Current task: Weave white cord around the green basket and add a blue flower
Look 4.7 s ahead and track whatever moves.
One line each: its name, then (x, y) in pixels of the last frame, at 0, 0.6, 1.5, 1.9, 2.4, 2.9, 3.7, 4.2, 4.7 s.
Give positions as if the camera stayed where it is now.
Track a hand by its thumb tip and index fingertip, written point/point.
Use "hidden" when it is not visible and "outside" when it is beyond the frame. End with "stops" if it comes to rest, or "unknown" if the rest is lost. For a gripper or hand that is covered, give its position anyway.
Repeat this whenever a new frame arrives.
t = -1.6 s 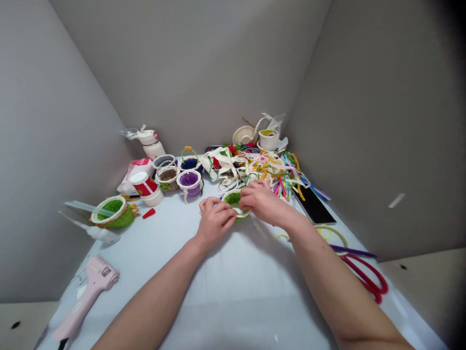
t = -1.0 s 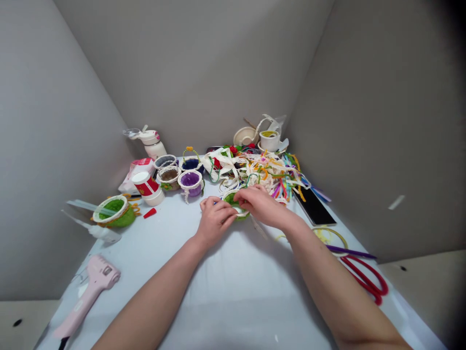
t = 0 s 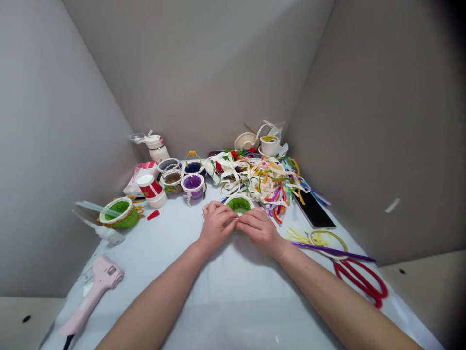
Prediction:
thin white cord: hidden (237, 225) (249, 219) (246, 218) (243, 217) (244, 216) (242, 216) (249, 214) (245, 215)
right hand: (238, 230)/(231, 231) (233, 256)/(232, 262) (252, 233)/(250, 236) (250, 221)/(248, 216) (247, 218)/(245, 217) (247, 217)/(244, 217) (246, 217)/(243, 219) (253, 217)/(251, 213) (253, 218)/(248, 219)

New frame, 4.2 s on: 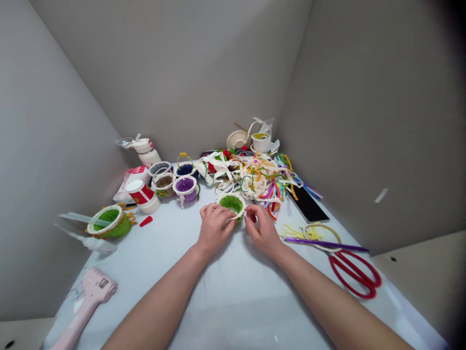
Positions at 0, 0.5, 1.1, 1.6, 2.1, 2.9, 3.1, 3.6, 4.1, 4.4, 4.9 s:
thin white cord: (242, 214) (239, 215) (237, 215) (238, 215) (239, 219) (241, 222) (241, 221) (244, 220) (239, 223) (237, 224) (241, 207)
right hand: (247, 217)/(244, 213) (247, 218)/(242, 220) (245, 218)/(241, 218) (244, 219)/(240, 220) (246, 222)/(243, 223) (248, 224)/(243, 225) (245, 224)/(245, 224) (247, 211)/(246, 209) (236, 210)/(235, 215) (231, 201)/(232, 207) (241, 174)/(246, 181)

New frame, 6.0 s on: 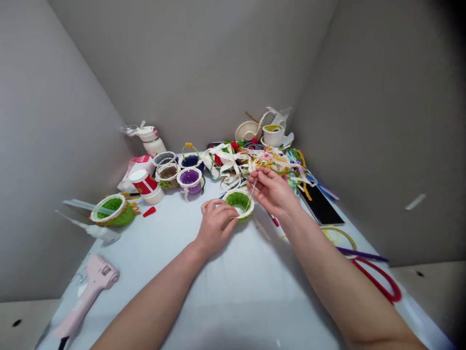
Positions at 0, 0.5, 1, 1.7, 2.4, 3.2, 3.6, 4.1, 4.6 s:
thin white cord: (251, 193) (255, 194) (247, 194) (246, 192) (246, 195) (246, 212) (244, 215) (246, 214) (243, 217)
left hand: (237, 217)/(238, 218) (238, 218)/(239, 219) (232, 199)/(232, 189) (247, 185)/(247, 189) (222, 191)/(221, 189) (230, 217)/(230, 223) (229, 215)/(228, 216) (232, 210)/(234, 214) (233, 212)/(234, 217)
right hand: (256, 172)/(261, 170) (261, 168)/(267, 168) (255, 173)/(256, 173) (248, 180)/(248, 179) (249, 183)/(251, 184) (251, 215)/(250, 211) (248, 218)/(244, 217) (252, 216)/(248, 218) (246, 222)/(244, 219)

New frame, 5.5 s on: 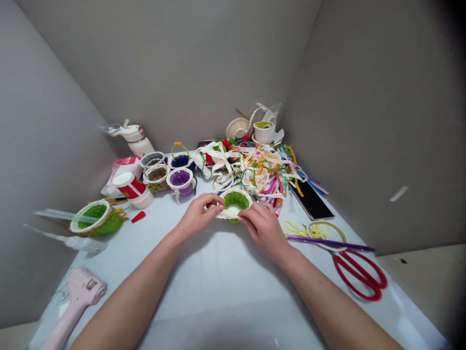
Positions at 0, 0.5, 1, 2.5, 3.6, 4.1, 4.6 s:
left hand: (222, 206)/(224, 206) (231, 218)/(232, 213) (233, 218)/(234, 215) (235, 217)/(237, 218) (236, 217)/(238, 217) (236, 216)/(237, 216) (235, 214)/(234, 213)
right hand: (242, 217)/(240, 219) (242, 216)/(240, 218) (241, 217)/(238, 218) (247, 203)/(246, 211) (244, 205)/(244, 214) (239, 208)/(240, 216) (242, 206)/(232, 205)

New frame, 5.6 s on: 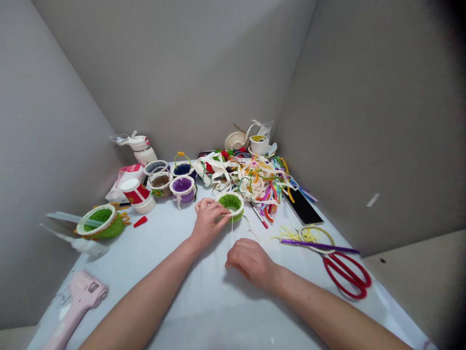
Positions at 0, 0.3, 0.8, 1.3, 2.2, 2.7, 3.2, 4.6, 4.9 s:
thin white cord: (232, 231) (232, 231) (245, 225) (245, 223) (239, 217) (245, 216) (236, 205) stops
right hand: (231, 263)/(227, 269) (230, 269)/(227, 275) (250, 235)/(245, 235) (251, 228)/(248, 228) (242, 219)/(238, 219) (252, 216)/(247, 214) (245, 207)/(240, 209) (240, 212)/(235, 211) (240, 212)/(236, 212)

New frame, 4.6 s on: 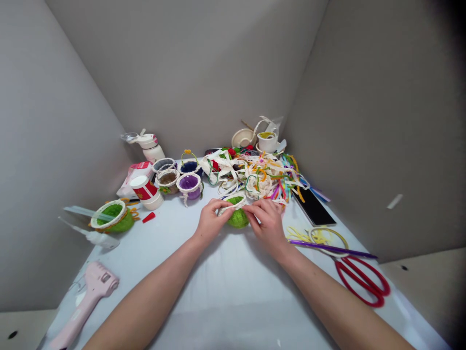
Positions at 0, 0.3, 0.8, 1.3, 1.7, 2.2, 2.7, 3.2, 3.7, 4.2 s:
thin white cord: (240, 206) (240, 206) (241, 211) (240, 213) (243, 218) (244, 219) (245, 219) (245, 198) (245, 206) (242, 215)
left hand: (233, 208)/(233, 207) (233, 209)/(234, 208) (237, 211)/(236, 213) (238, 213)/(238, 214) (241, 218)/(242, 218) (241, 218)/(242, 219) (243, 219)/(246, 220) (240, 217)/(241, 217) stops
right hand: (247, 211)/(242, 210) (247, 211)/(242, 210) (247, 215)/(244, 216) (247, 216)/(242, 217) (243, 216)/(251, 209) (245, 209)/(244, 213) (235, 195)/(236, 201) (245, 172)/(248, 177) (249, 206)/(245, 203) (245, 216)/(243, 217)

